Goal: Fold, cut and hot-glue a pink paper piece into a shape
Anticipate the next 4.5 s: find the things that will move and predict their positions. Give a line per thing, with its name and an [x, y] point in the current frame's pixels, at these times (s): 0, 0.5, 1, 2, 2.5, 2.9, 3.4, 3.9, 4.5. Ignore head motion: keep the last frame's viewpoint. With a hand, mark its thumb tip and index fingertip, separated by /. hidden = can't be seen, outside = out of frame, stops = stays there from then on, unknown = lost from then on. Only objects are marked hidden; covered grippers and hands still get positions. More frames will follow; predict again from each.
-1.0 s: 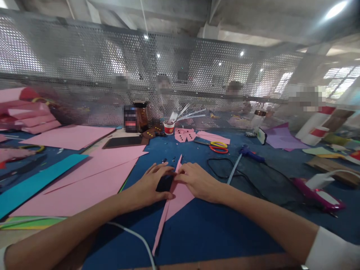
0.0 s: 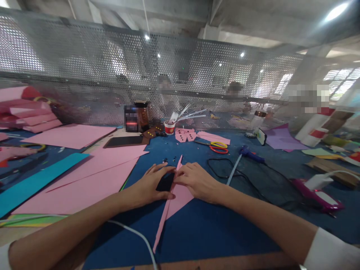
left hand: [174, 197]/[176, 171] [175, 197]/[176, 169] [174, 197]/[176, 168] [169, 191]/[178, 171] [166, 190]/[177, 172] [166, 190]/[177, 172] [166, 190]/[177, 172] [167, 191]/[178, 175] [169, 191]/[178, 179]
right hand: [183, 182]/[174, 183] [186, 174]/[175, 172] [189, 171]/[178, 170] [183, 187]/[174, 190] [181, 198]/[170, 202] [182, 202]/[171, 206] [181, 205]/[167, 208] [181, 213]/[169, 216] [190, 199]/[189, 201]

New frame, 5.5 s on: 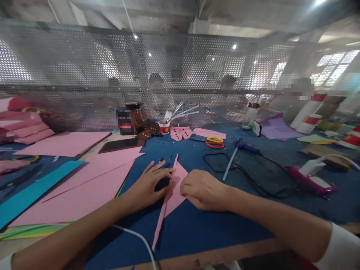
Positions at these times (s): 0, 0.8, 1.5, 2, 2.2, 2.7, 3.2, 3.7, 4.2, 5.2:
left hand: [169, 186]/[172, 182] [167, 187]/[172, 184] [168, 185]/[175, 178] [168, 186]/[175, 177] [168, 187]/[174, 179] [168, 180]/[175, 178] [170, 182]/[173, 179] [169, 182]/[173, 179] [171, 180]/[178, 170] [172, 174]/[180, 158]
right hand: [187, 194]/[184, 196] [186, 193]/[183, 195] [185, 193]/[183, 196] [185, 193]/[183, 196] [185, 193]/[181, 194] [178, 196]/[166, 197] [177, 209]/[164, 212] stops

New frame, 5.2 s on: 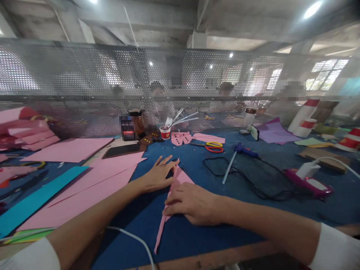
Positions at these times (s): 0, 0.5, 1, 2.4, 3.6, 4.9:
left hand: [173, 178]/[180, 162] [175, 176]/[182, 162] [175, 175]/[181, 163] [171, 173]/[170, 174] [172, 177]/[174, 175] [174, 179]/[176, 182]
right hand: [178, 211]/[164, 215] [178, 210]/[165, 214] [179, 217]/[163, 218] [177, 239]/[162, 238] [187, 173]/[178, 170] [191, 171]/[192, 172]

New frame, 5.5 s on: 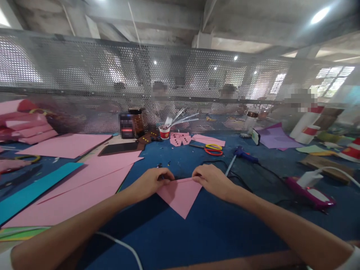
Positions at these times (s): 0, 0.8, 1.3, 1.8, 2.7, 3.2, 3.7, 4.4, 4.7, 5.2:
left hand: [171, 180]/[174, 181] [169, 179]/[172, 180] [169, 179]/[173, 181] [169, 180]/[173, 182] [172, 194]/[174, 187] [171, 198]/[174, 187] [174, 203]/[174, 187] [171, 188]/[176, 185] [171, 186]/[177, 183] [171, 184]/[173, 182]
right hand: [194, 178]/[194, 181] [183, 219]/[185, 205] [184, 209]/[185, 204] [182, 219]/[183, 203] [183, 213]/[183, 203] [186, 215]/[184, 200] [185, 210]/[183, 198] [192, 178]/[191, 179] [193, 178]/[192, 180] [195, 179]/[193, 181]

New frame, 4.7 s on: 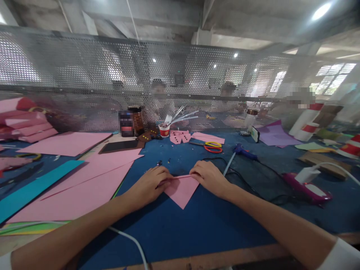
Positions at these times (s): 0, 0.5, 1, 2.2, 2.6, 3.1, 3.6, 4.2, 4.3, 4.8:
pink paper triangle with pleated edge: [181, 188] [181, 189] [181, 195] [181, 205] [182, 208] [180, 204] [181, 196] [181, 191] stops
left hand: [170, 182]/[176, 180] [170, 180]/[173, 179] [169, 181]/[169, 186] [171, 188]/[176, 191] [170, 191]/[177, 193] [172, 186]/[174, 191] [170, 181]/[170, 186] [167, 177]/[168, 182] stops
right hand: [192, 174]/[191, 176] [195, 175]/[192, 177] [189, 180]/[189, 183] [183, 187]/[184, 189] [185, 189]/[185, 191] [182, 187]/[185, 189] [186, 181]/[189, 183] [189, 177]/[195, 180] [189, 176]/[196, 179] [192, 174]/[196, 178]

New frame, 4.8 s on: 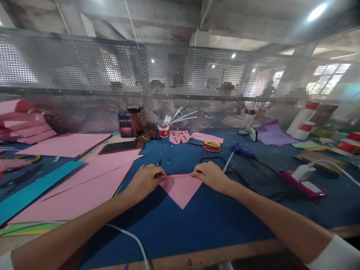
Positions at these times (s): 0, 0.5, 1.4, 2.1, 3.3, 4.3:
left hand: [166, 175]/[166, 179] [166, 175]/[164, 178] [165, 173]/[158, 178] [167, 177]/[166, 178] [167, 177]/[166, 178] [170, 188]/[175, 183]
right hand: [191, 173]/[195, 177] [193, 172]/[198, 176] [193, 173]/[199, 177] [193, 174]/[193, 176] [193, 176]/[192, 175] [181, 213]/[182, 195]

